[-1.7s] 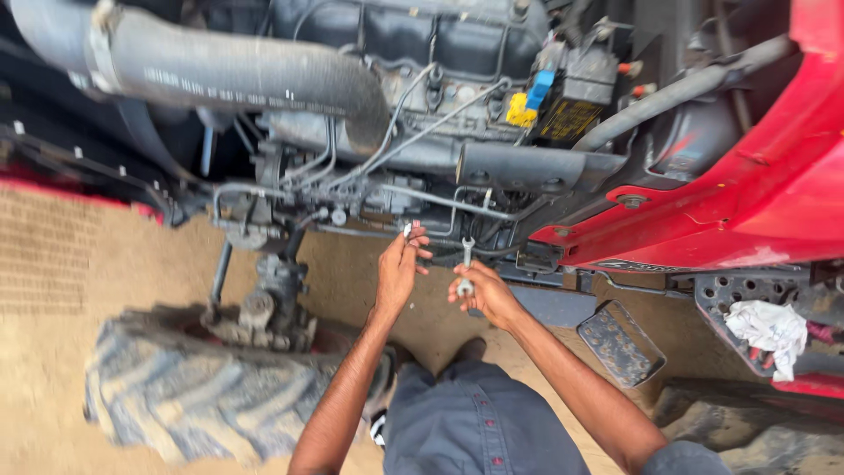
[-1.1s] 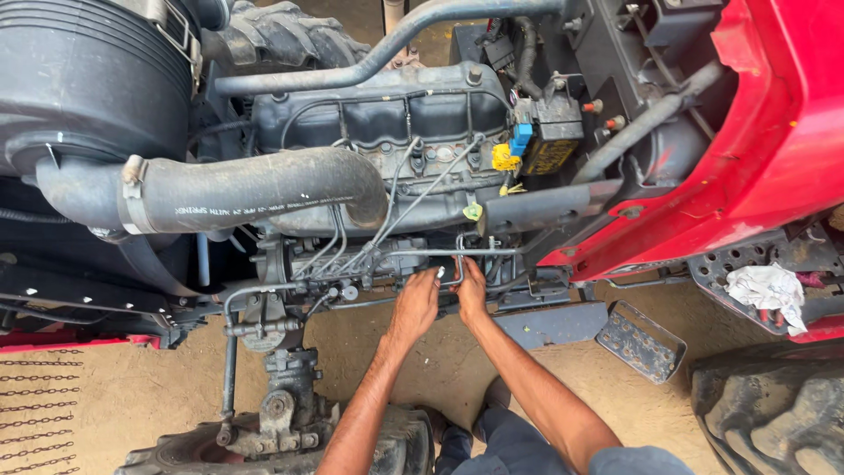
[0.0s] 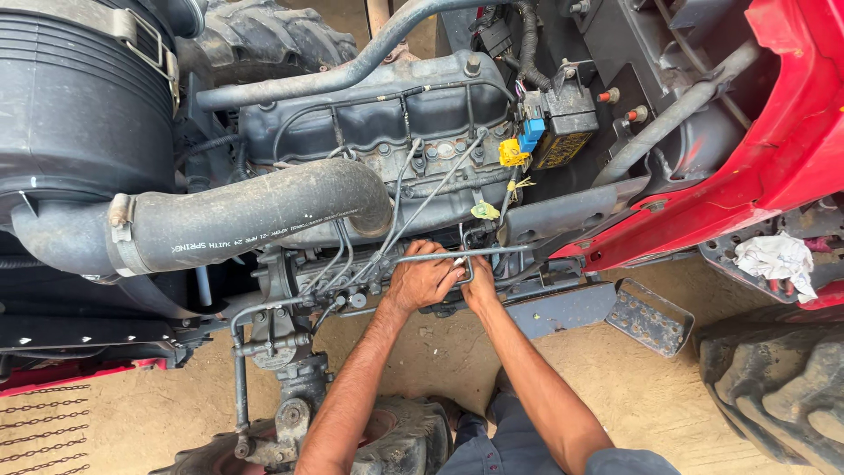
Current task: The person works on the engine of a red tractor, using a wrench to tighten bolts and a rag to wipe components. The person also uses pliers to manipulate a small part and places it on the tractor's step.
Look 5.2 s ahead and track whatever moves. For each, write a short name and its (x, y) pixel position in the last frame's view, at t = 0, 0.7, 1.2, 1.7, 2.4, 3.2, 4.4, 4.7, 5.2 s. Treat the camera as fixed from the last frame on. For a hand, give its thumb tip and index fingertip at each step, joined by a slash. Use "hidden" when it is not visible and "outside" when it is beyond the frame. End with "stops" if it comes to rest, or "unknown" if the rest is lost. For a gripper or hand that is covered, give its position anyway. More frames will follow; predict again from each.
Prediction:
slim silver open-end wrench: (464, 244) (457, 245) (455, 245) (457, 248) (460, 241) (456, 247) (462, 279) (464, 288) (465, 286)
left hand: (461, 274)/(451, 264) (458, 287)/(447, 281) (437, 280)/(447, 271) (439, 283)/(447, 273) (441, 273)/(443, 265) (440, 275)/(438, 268) (439, 276)/(442, 265) (441, 274)/(441, 264) (431, 274)/(447, 252)
right hand: (467, 250)/(461, 246) (454, 246)/(449, 252) (457, 260)/(453, 261) (457, 256)/(451, 253) (459, 251)/(455, 249) (460, 262)/(452, 260) (444, 266)/(438, 259) (459, 279)/(451, 278) (460, 299)/(463, 307)

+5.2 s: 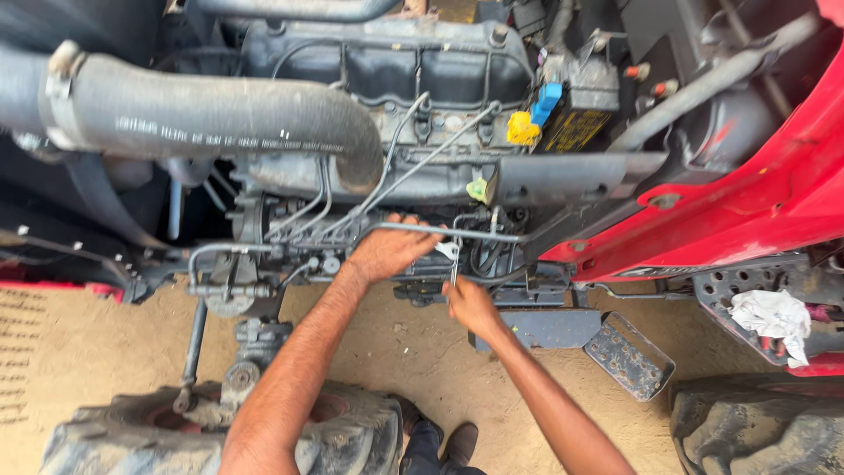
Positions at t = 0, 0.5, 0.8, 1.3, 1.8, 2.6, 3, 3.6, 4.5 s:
slim silver open-end wrench: (454, 272) (452, 227) (458, 224) (462, 221) (461, 225) (465, 248) (470, 254) (459, 231) (460, 244)
left hand: (419, 248)/(440, 228) (414, 239)/(423, 225) (423, 237)/(428, 221) (425, 235)/(431, 220) (426, 237)/(430, 222) (426, 235)/(429, 221) (427, 234)/(430, 217) (424, 240)/(426, 225) (424, 237)/(426, 224)
right hand: (446, 284)/(448, 293) (447, 251)/(452, 250) (449, 242)/(451, 243) (451, 236)/(449, 253) (453, 240)/(449, 249) (470, 232)/(461, 251) (471, 248)/(465, 250) (465, 248)/(460, 242) (469, 240)/(461, 236)

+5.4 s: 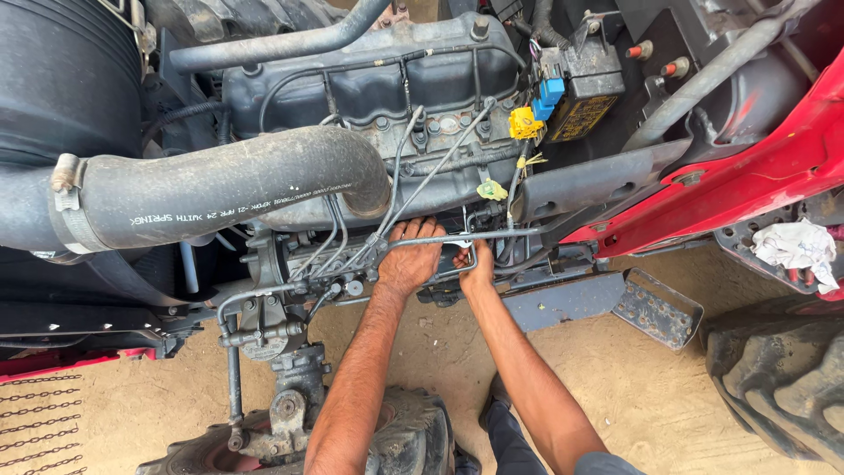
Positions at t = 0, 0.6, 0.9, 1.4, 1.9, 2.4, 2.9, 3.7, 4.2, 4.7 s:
large silver open-end wrench: (456, 243) (458, 241) (460, 242) (459, 240) (454, 242) (453, 268) stops
slim silver open-end wrench: (466, 227) (465, 225) (462, 224) (469, 240) (470, 245) (465, 238) (468, 235) (467, 238) (462, 235) (463, 244)
left hand: (437, 245)/(435, 231) (438, 243)/(436, 231) (439, 244)/(438, 228) (439, 244)/(438, 228) (442, 249)/(437, 231) (431, 265)/(441, 245) (430, 266)/(437, 257) stops
right hand: (475, 237)/(469, 244) (460, 236)/(456, 231) (460, 238)/(461, 233) (475, 250)/(474, 246) (479, 249)/(468, 246) (469, 249)/(465, 240) (474, 244)/(464, 236) (477, 253)/(468, 250) (457, 245)/(452, 240) (470, 253)/(465, 250)

